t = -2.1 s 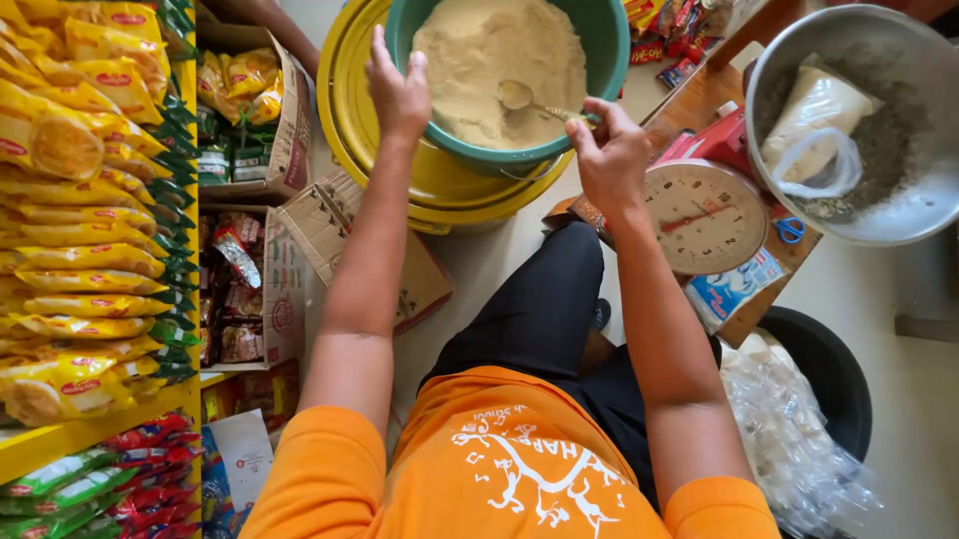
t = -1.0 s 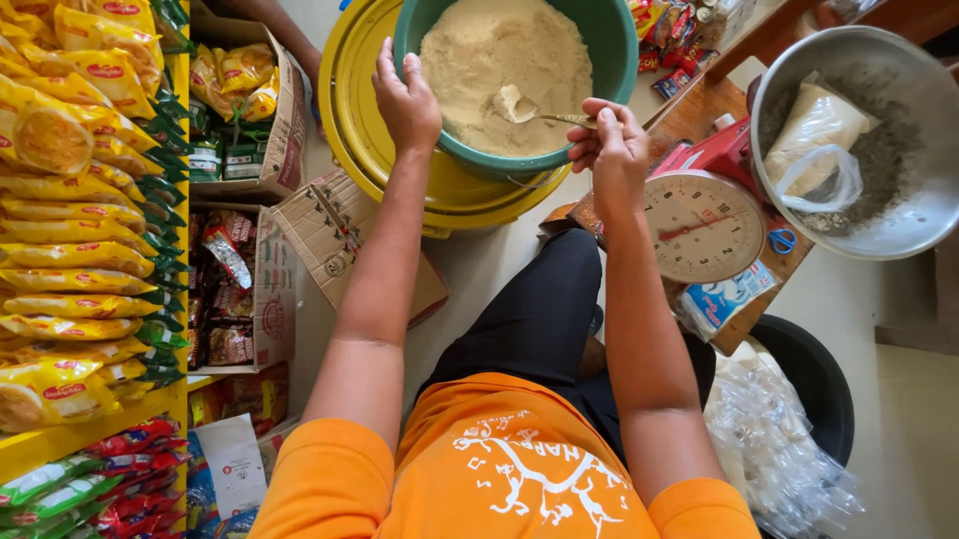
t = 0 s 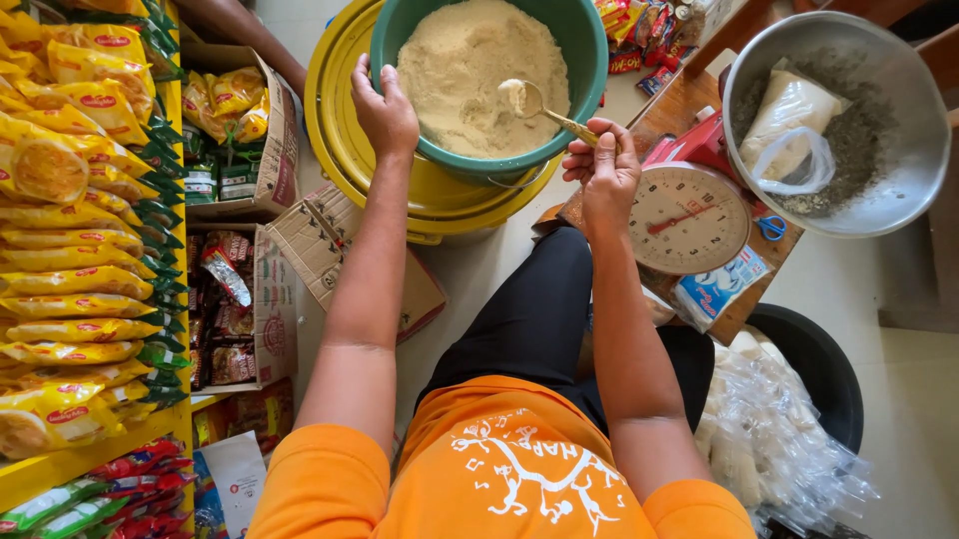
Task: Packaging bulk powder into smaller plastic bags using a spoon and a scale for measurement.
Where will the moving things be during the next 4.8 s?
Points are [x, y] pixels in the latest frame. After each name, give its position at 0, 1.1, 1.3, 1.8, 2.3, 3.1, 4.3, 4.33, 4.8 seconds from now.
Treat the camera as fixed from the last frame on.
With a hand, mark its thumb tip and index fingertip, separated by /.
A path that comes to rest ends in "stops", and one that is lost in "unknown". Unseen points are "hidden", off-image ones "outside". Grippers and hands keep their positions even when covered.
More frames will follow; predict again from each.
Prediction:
gold spoon: [553, 115] [864, 246] [863, 229] [844, 197] [901, 217] [520, 117] [554, 127] [556, 128] [723, 175]
left hand: [382, 67]/[365, 55] [697, 183]/[719, 167] [760, 185]/[785, 167] [775, 174]/[782, 153] [655, 113]/[666, 70] [429, 97]/[430, 65] [430, 96]/[434, 69] [429, 96]/[435, 70] [440, 94]/[439, 67]
right hand: [609, 134]/[591, 127] outside/[925, 286] outside/[918, 258] [862, 228]/[852, 201] outside [536, 107]/[526, 109] [609, 136]/[593, 129] [612, 136]/[596, 130] [815, 218]/[788, 209]

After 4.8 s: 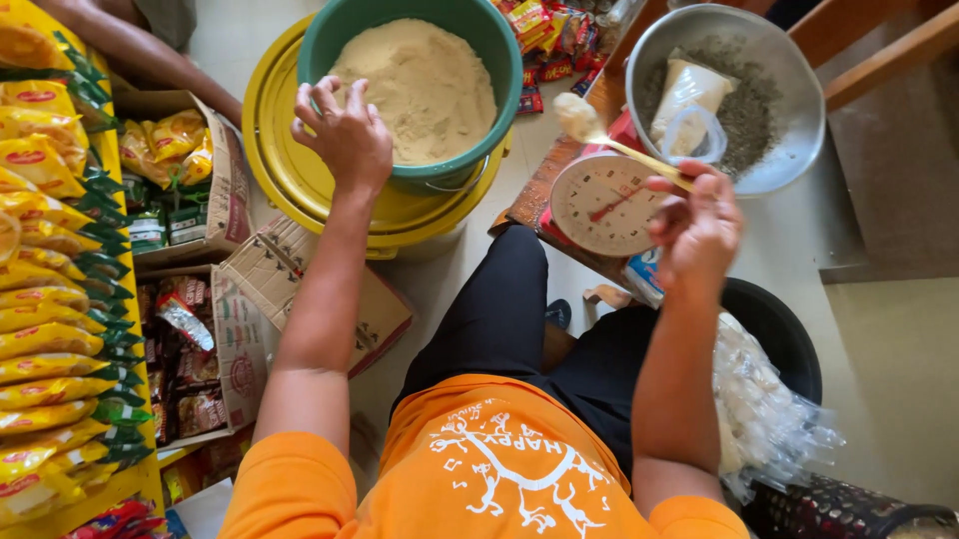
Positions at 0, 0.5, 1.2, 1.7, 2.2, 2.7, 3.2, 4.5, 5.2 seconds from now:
gold spoon: [625, 150] [766, 194] [780, 196] [759, 188] [738, 175] [730, 156] [730, 166] [744, 173] [463, 133]
left hand: [366, 109]/[361, 84] [627, 160]/[639, 149] [702, 206]/[704, 197] [674, 151]/[687, 138] [678, 149]/[694, 139] [665, 143]/[684, 131] [663, 139]/[700, 135] [630, 118]/[675, 96] [375, 105]/[363, 74]
right hand: [706, 177]/[684, 173] [853, 230]/[822, 224] [875, 232]/[836, 227] [835, 208]/[807, 208] [795, 185]/[774, 183] [752, 188]/[741, 170] [757, 197]/[747, 180] [794, 221]/[776, 204] [496, 152]/[487, 142]

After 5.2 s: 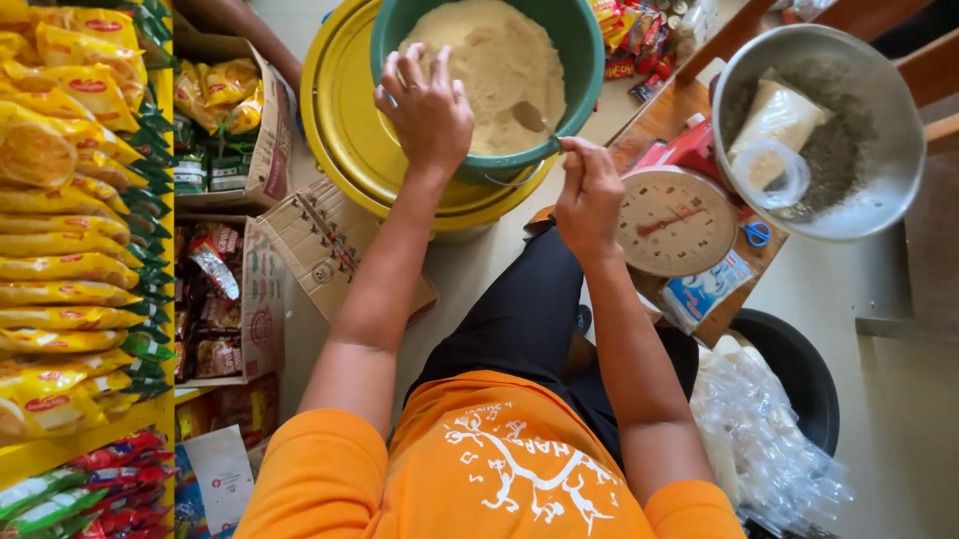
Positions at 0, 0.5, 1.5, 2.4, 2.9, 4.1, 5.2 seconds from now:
gold spoon: [544, 129] [512, 124] [548, 114] [765, 218] [838, 253] [832, 212] [549, 97]
left hand: [450, 83]/[444, 49] [450, 80]/[446, 51] [446, 79]/[453, 52] [490, 95]/[492, 69] [716, 184]/[749, 156] [761, 169]/[761, 146] [480, 106]/[479, 74]
right hand: [576, 154]/[567, 141] [524, 105]/[519, 102] [597, 127]/[588, 119] [873, 287]/[848, 267] [933, 312]/[905, 292] [837, 253]/[836, 232] [560, 106]/[551, 97]

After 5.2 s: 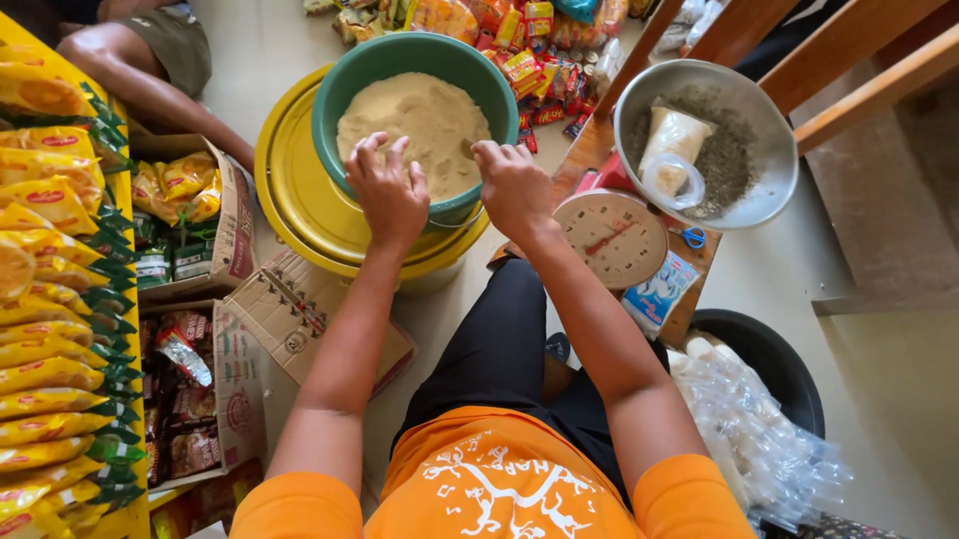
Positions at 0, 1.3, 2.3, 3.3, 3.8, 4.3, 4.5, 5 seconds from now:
gold spoon: [470, 151] [485, 176] [483, 174] [734, 227] [716, 210] [703, 200] [705, 200] [727, 214]
left hand: [414, 168]/[408, 141] [408, 167]/[405, 145] [409, 165]/[402, 144] [541, 199]/[546, 174] [657, 193]/[657, 174] [656, 190]/[655, 168] [656, 193]/[660, 170] [638, 193]/[646, 160]
right hand: [481, 157]/[472, 151] [550, 174]/[534, 171] [544, 182]/[528, 178] [817, 261]/[788, 256] [778, 227]/[754, 226] [718, 231]/[709, 218] [719, 236]/[712, 220] [793, 275]/[778, 256]

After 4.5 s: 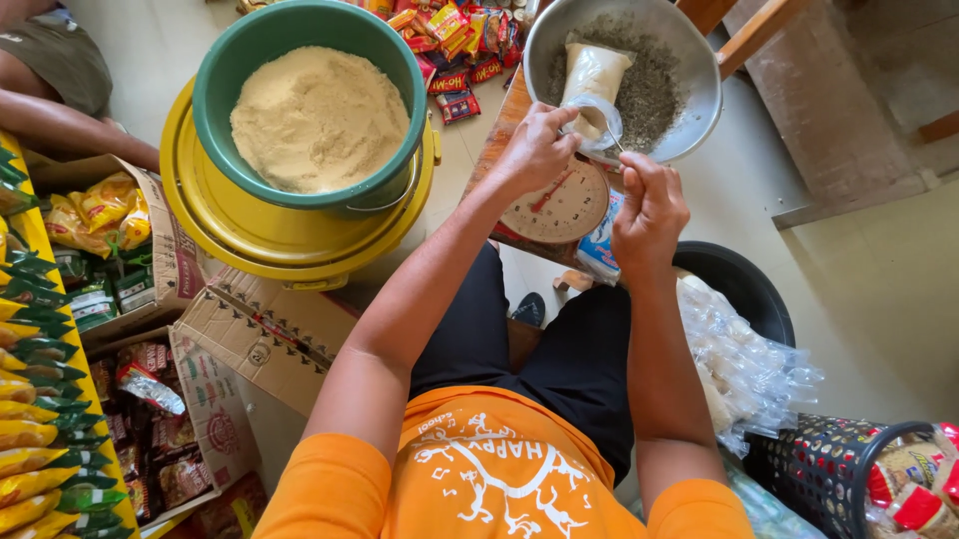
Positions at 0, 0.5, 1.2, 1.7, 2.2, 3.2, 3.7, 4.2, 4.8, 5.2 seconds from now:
gold spoon: [611, 135] [636, 146] [375, 130] [335, 166] [361, 152] [391, 152] [585, 182] [632, 161] [615, 133] [618, 133]
left hand: [577, 135]/[578, 109] [554, 139]/[557, 101] [313, 157]/[297, 132] [308, 154]/[295, 133] [297, 146]/[278, 122] [299, 147]/[281, 123] [328, 150]/[313, 124] [528, 157]/[559, 135] [537, 139]/[554, 134] [536, 145]/[563, 134]
right hand: [631, 171]/[623, 155] [709, 200]/[694, 183] [410, 124]/[395, 118] [341, 151]/[336, 156] [419, 122]/[404, 131] [468, 144]/[442, 146] [682, 208]/[646, 202] [726, 183]/[697, 184] [644, 152]/[633, 142] [643, 174]/[633, 160]

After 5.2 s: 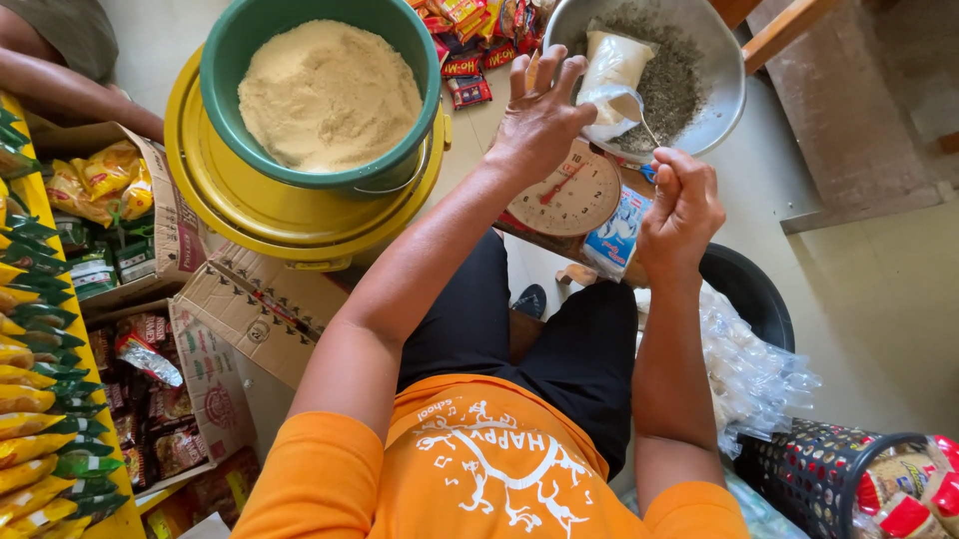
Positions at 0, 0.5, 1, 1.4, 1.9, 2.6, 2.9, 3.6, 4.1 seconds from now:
gold spoon: [644, 124] [635, 148] [633, 157] [643, 155] [601, 130] hidden hidden [396, 117] [407, 119]
left hand: [555, 134]/[583, 123] [571, 118]/[595, 104] [578, 106]/[624, 104] [612, 99]/[625, 75] [379, 93]/outside [324, 110]/[294, 79] [296, 101]/[278, 78] stops
right hand: [667, 168]/[657, 154] [654, 194]/[645, 181] [648, 204]/[642, 191] [664, 209]/[655, 195] [702, 176]/[673, 160] [370, 123]/[382, 124] [347, 127]/[364, 143] [461, 110]/[440, 111] [474, 112]/[454, 114]

